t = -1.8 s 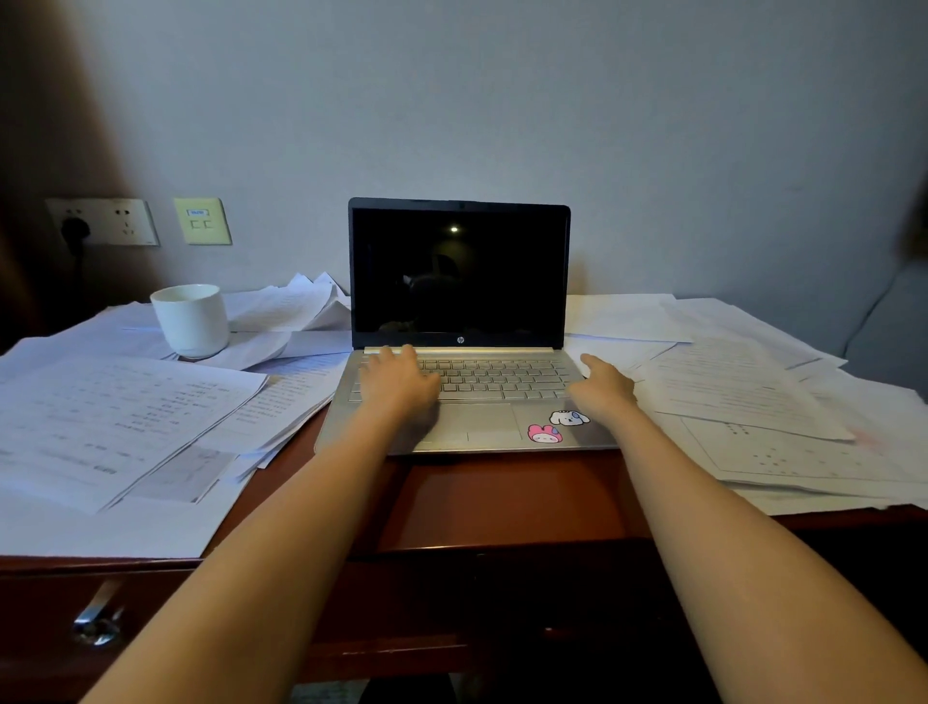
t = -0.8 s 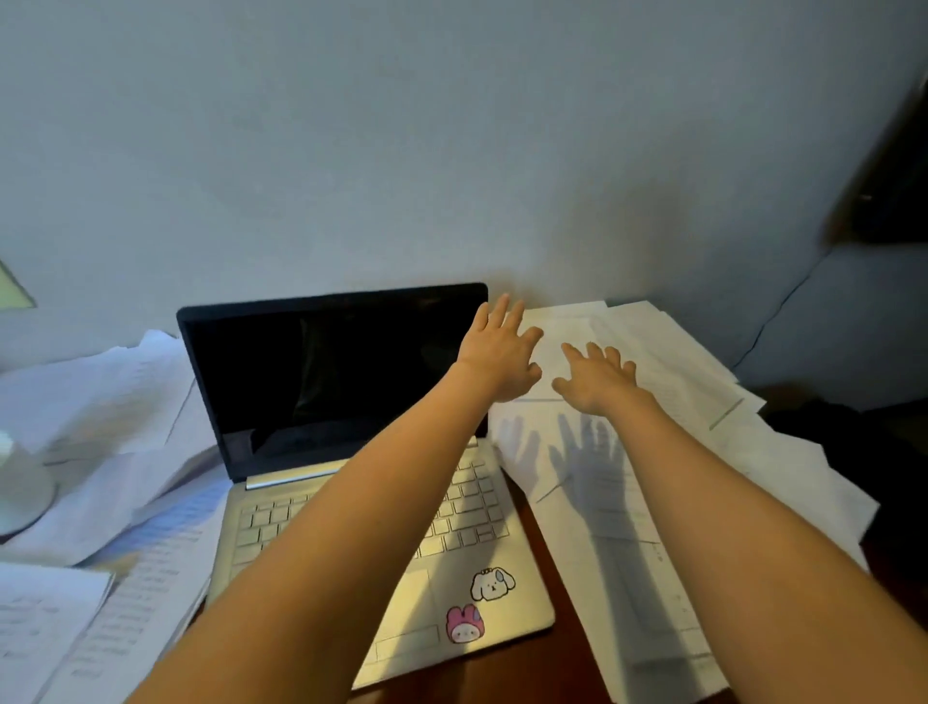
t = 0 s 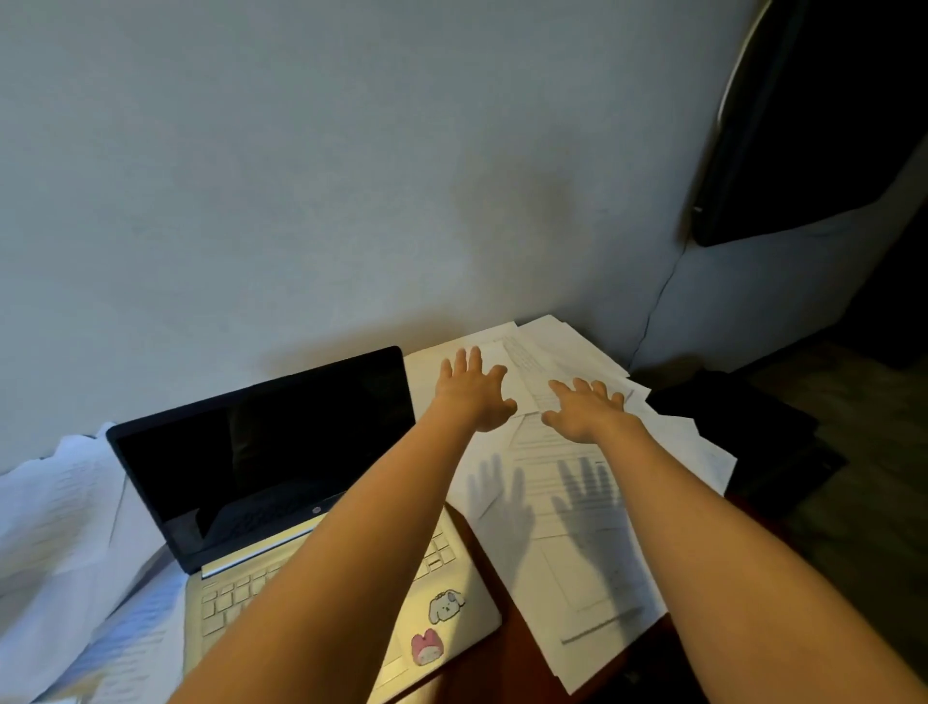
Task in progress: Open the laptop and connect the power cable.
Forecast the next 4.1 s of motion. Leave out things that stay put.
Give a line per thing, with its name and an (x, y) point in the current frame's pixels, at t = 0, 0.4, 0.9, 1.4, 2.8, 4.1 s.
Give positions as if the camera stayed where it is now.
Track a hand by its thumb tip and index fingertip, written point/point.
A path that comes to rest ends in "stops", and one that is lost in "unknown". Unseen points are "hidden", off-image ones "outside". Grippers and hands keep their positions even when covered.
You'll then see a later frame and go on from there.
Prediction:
black laptop bag: (737, 421) (737, 421) (737, 421) (737, 421) (737, 421) (769, 371)
left hand: (513, 396)/(499, 359) (637, 408)/(605, 376) (775, 424)/(734, 392) (777, 391)/(746, 368) (681, 400)/(652, 398) (729, 357)/(721, 351)
right hand: (543, 410)/(553, 376) (662, 421)/(659, 385) (823, 455)/(810, 419) (828, 408)/(816, 383) (700, 385)/(678, 380) (761, 364)/(741, 365)

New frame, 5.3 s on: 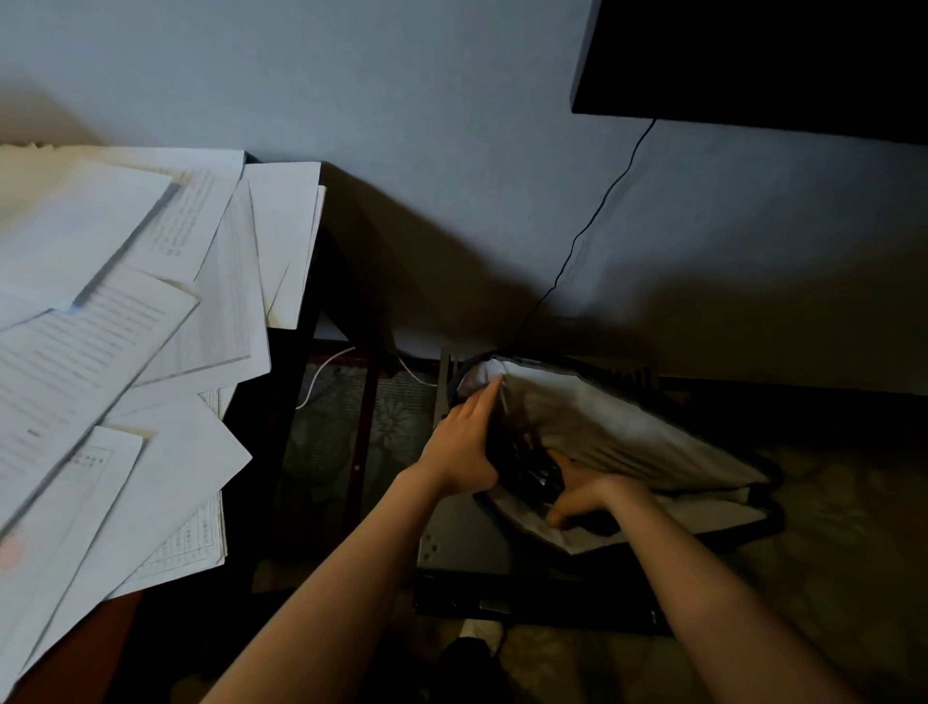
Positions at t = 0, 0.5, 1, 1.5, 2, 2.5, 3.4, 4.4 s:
black laptop bag: (609, 462) (610, 459) (605, 460) (617, 455) (595, 467) (563, 519) (483, 482) (483, 482)
black power adapter with cable: (534, 472) (536, 452) (568, 389) (567, 408) (585, 376) (533, 305) (326, 259) outside
left hand: (495, 462)/(497, 369) (502, 457)/(497, 367) (583, 402)/(573, 374) (524, 393)/(525, 403) (527, 361)/(534, 366) (483, 307)/(498, 304) (244, 242)/(285, 273) outside
right hand: (546, 523)/(545, 445) (557, 469)/(557, 467) (569, 407)/(565, 399) (582, 464)/(582, 458) (574, 466)/(566, 434) (568, 434)/(559, 409) (398, 289)/(388, 310) outside

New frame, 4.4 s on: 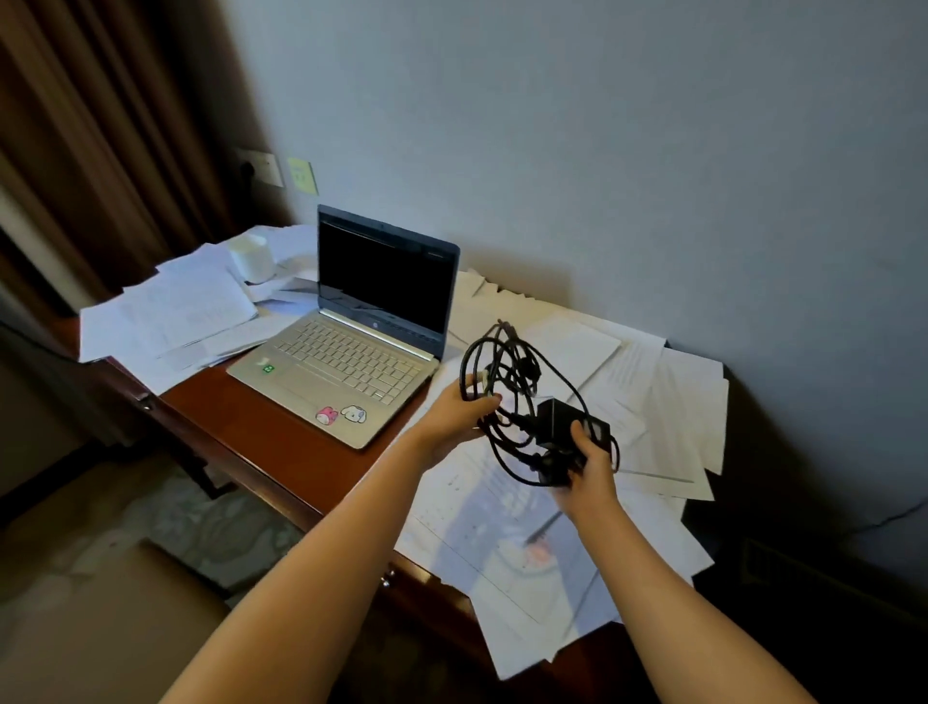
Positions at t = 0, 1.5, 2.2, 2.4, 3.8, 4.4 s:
left hand: (500, 400)/(500, 379) (450, 386)/(459, 383) (417, 356)/(428, 358) (414, 358)/(429, 359) (431, 354)/(439, 363) (419, 366)/(429, 366)
right hand: (563, 423)/(547, 424) (500, 364)/(508, 362) (458, 369)/(468, 371) (441, 357)/(454, 358) (439, 347)/(424, 369) (452, 365)/(448, 376)

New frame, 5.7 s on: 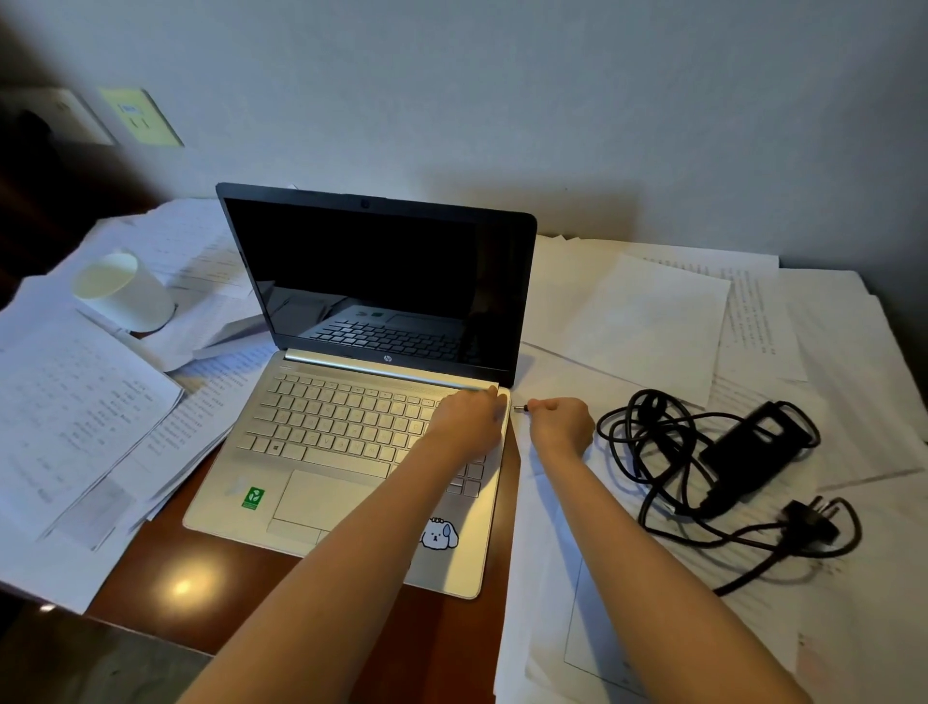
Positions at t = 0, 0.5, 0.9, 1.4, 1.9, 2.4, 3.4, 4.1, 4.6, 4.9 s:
black power adapter with cable: (722, 467) (722, 468) (720, 467) (743, 477) (743, 477) (732, 473) (743, 458) (752, 464) (722, 453) (757, 366)
left hand: (497, 400)/(495, 397) (497, 403)/(495, 397) (494, 406)/(491, 400) (547, 408)/(552, 393) (702, 481)/(689, 480) (653, 501)/(638, 499) (807, 425)/(814, 447) (749, 355)/(752, 366) (699, 407)/(709, 405) (769, 321)/(738, 334)
right hand: (536, 401)/(529, 414) (525, 401)/(520, 417) (543, 411)/(530, 409) (643, 411)/(611, 396) (896, 514)/(881, 520) (796, 465)/(796, 471) (770, 464)/(755, 472) (802, 478)/(800, 490) (719, 424)/(757, 450) (762, 338)/(760, 352)

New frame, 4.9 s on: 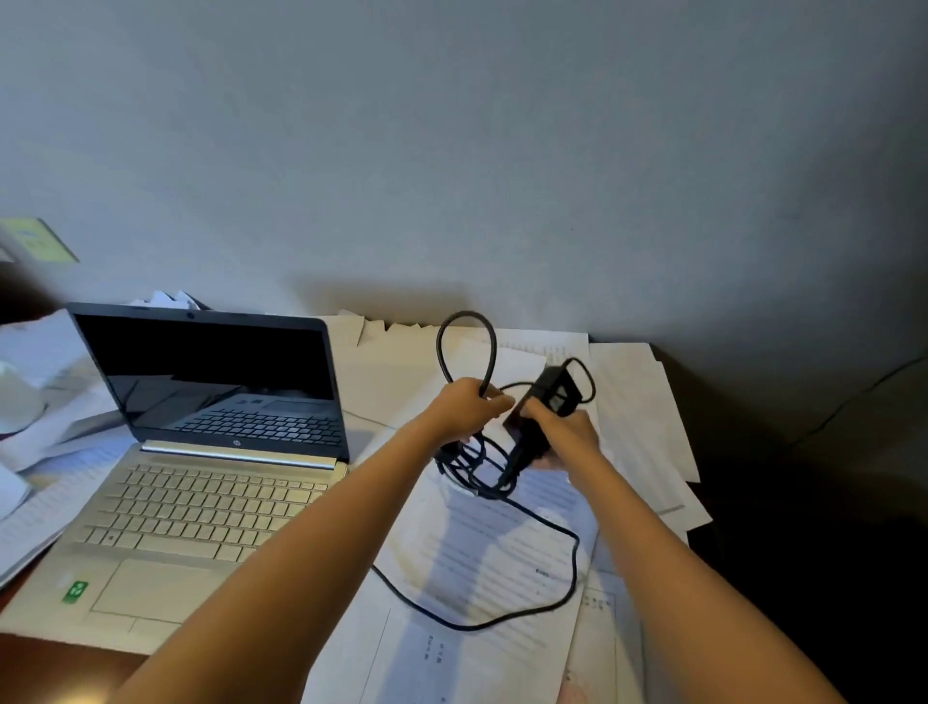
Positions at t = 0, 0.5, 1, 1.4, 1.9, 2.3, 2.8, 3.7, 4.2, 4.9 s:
black power adapter with cable: (515, 428) (472, 351) (419, 278) (338, 204) (178, 178) (45, 193) outside (2, 307) (57, 332) outside
left hand: (511, 392)/(504, 403) (501, 366)/(504, 354) (431, 285)/(430, 270) (360, 209)/(361, 197) (201, 166)/(199, 167) (47, 179)/(46, 182) (3, 232)/outside outside outside outside
right hand: (513, 405)/(533, 416) (477, 334)/(500, 332) (393, 350)/(410, 349) (370, 286)/(356, 298) (324, 252)/(311, 262) (187, 274)/(200, 277) (55, 290)/(75, 274) (19, 289)/(21, 260) (55, 328)/(58, 317) outside

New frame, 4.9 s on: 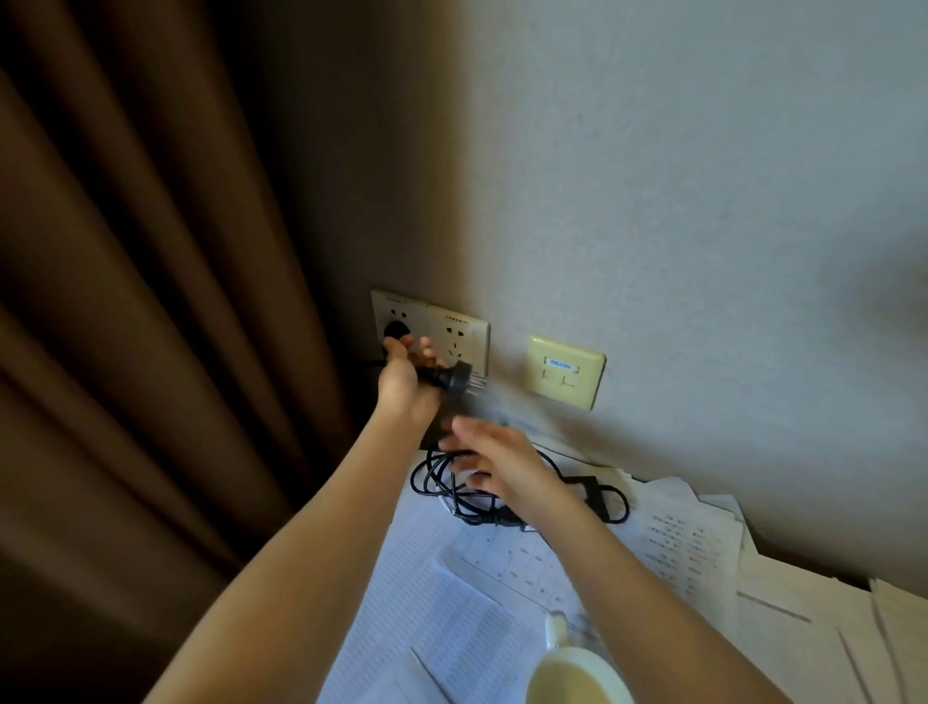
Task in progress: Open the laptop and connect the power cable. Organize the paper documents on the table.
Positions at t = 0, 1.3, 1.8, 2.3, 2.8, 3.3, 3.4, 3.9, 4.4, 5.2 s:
left hand: (392, 335)/(417, 338) (424, 384)/(438, 403) (434, 376)/(443, 403) (437, 364)/(436, 390) (434, 386)/(420, 374) (413, 424)/(406, 367) (404, 438)/(395, 372) (395, 587)/(385, 460) outside outside
right hand: (448, 422)/(441, 427) (429, 370)/(427, 394) (440, 360)/(435, 380) (439, 355)/(437, 373) (454, 381)/(447, 390) (460, 425)/(479, 395) (470, 450)/(483, 405) (582, 592)/(580, 490) outside outside

